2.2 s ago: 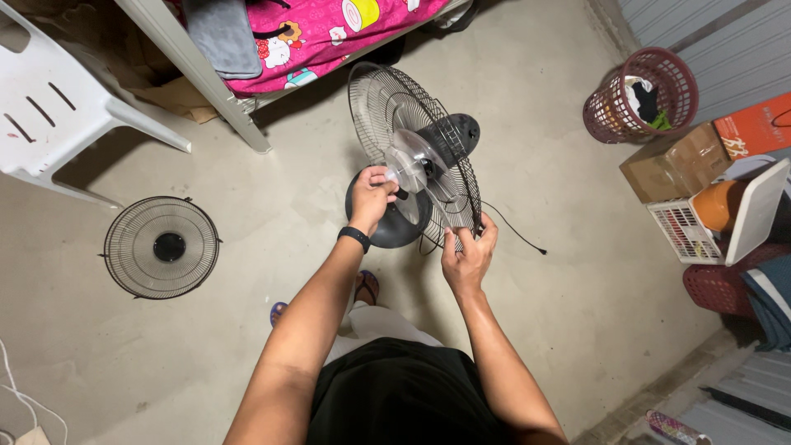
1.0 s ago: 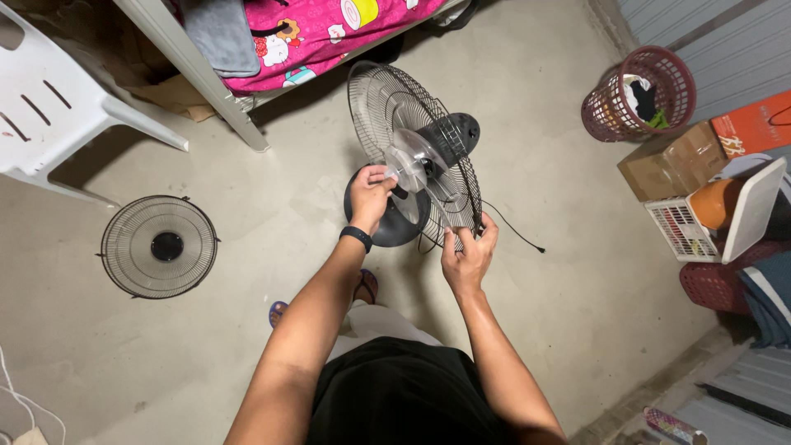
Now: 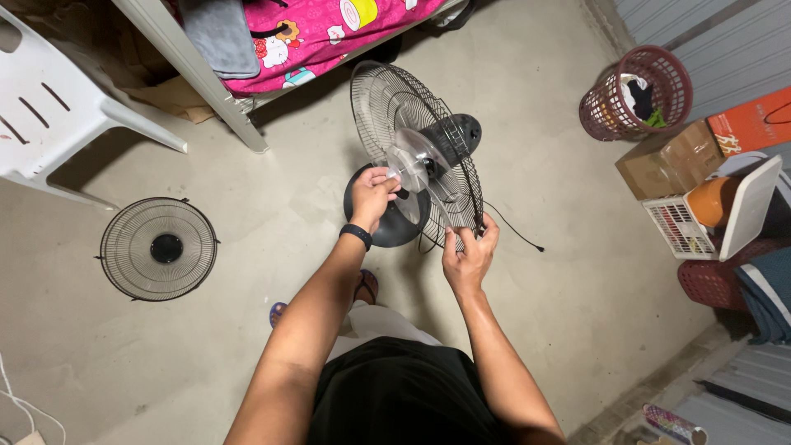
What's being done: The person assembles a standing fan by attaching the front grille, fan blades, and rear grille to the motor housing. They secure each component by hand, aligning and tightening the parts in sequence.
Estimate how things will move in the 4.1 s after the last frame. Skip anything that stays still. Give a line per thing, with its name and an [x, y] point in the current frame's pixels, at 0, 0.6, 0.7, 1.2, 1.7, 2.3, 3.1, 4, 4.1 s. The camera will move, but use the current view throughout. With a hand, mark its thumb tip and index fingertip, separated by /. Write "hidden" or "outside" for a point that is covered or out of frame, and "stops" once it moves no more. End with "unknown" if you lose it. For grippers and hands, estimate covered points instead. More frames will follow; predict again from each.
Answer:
left hand: [397, 178]/[392, 171] [392, 175]/[382, 167] [396, 169]/[386, 168] [402, 181]/[389, 160] [397, 164]/[396, 169] [405, 176]/[390, 162] [392, 170]/[391, 171] [393, 191]/[398, 179] [391, 196]/[397, 183]
right hand: [450, 230]/[455, 230] [450, 230]/[456, 231] [450, 230]/[457, 230] [449, 229]/[456, 230] [447, 229]/[457, 224] [455, 218]/[459, 212] stops

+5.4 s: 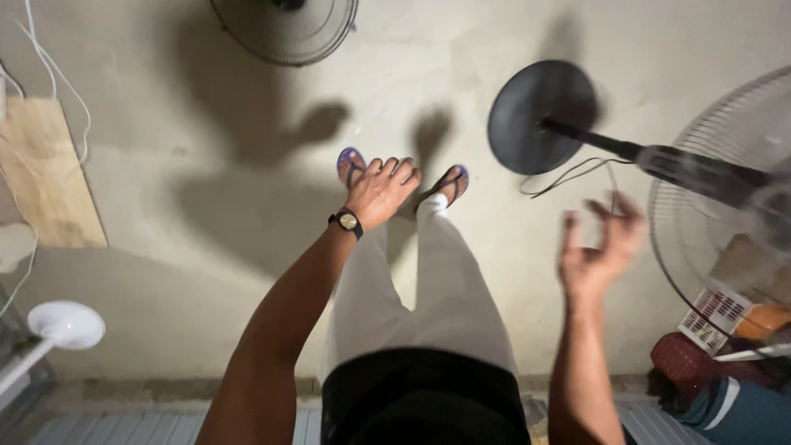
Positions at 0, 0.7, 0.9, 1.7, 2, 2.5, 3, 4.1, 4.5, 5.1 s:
clear plastic fan blade: [760, 204] [760, 204] [760, 204] [760, 204] [760, 204] [760, 204] [760, 204] [726, 259] [724, 253] [717, 253]
small translucent blade cap: hidden [359, 98] [341, 77] [335, 73] [341, 70] hidden hidden hidden hidden hidden
left hand: [400, 189]/[413, 173] [364, 106]/[358, 88] [355, 70]/[344, 66] [346, 73]/[334, 63] [355, 76]/[334, 56] [379, 154]/[369, 154] [436, 206]/[427, 195] outside/[783, 235] outside/[768, 245] [790, 259]/[759, 242]
right hand: [574, 214]/[587, 206] [421, 186]/[426, 178] [424, 180]/[428, 172] [422, 172]/[428, 165] [426, 177]/[431, 170] [444, 205]/[450, 195] [564, 268]/[573, 258] [753, 372]/outside [752, 363]/[767, 352] [753, 365]/[769, 352]

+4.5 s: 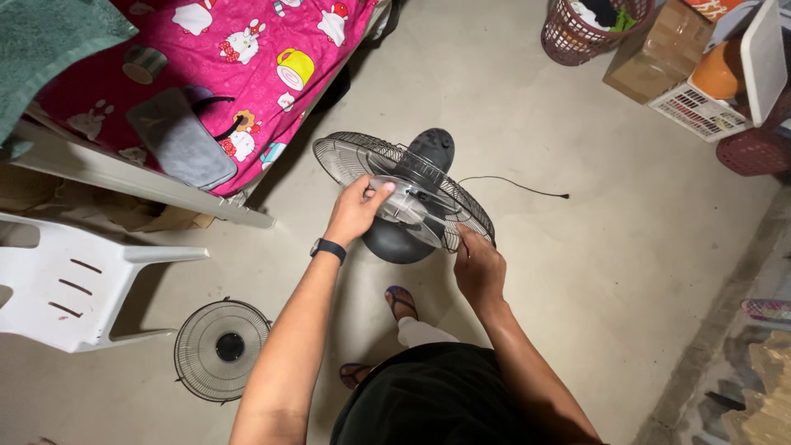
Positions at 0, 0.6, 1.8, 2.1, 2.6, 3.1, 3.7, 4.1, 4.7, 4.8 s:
clear plastic fan blade: [399, 201] [397, 206] [369, 243] [349, 276] [325, 326] [329, 292] [306, 263] [303, 252] [305, 246] [303, 246]
left hand: [391, 186]/[383, 189] [387, 189]/[380, 191] [354, 218]/[341, 226] [338, 258]/[324, 262] [308, 344]/[288, 332] [336, 345]/[334, 345] [349, 319]/[348, 318] stops
right hand: [464, 239]/[458, 226] [462, 241]/[455, 227] [431, 269]/[423, 255] [409, 306]/[404, 294] [377, 346]/[371, 343] [362, 304]/[358, 301] [315, 255]/[312, 254] [305, 252]/[303, 247] stops

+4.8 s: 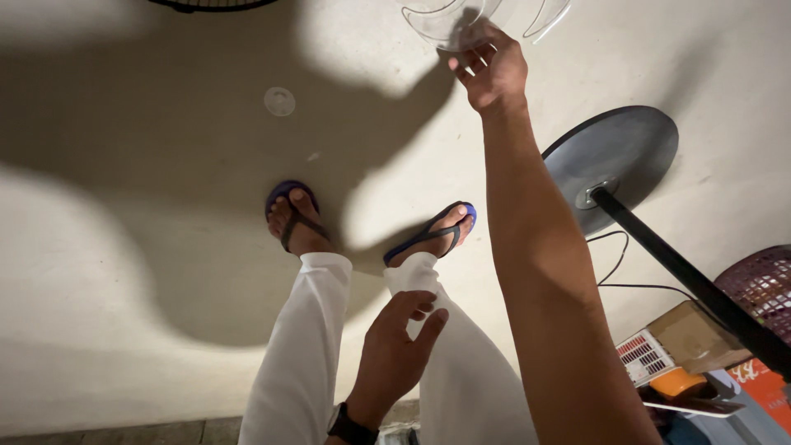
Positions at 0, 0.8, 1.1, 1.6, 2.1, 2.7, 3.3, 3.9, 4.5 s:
clear plastic fan blade: [463, 15] [323, 28] stops
black standing fan with rear grille: [643, 235] [643, 235] [643, 235] [643, 235] [643, 235] [723, 349] [706, 344] [672, 322] [660, 321]
left hand: [444, 314]/[431, 297] outside outside outside unknown
right hand: [490, 29]/[479, 21] [389, 363]/[379, 352] outside outside unknown

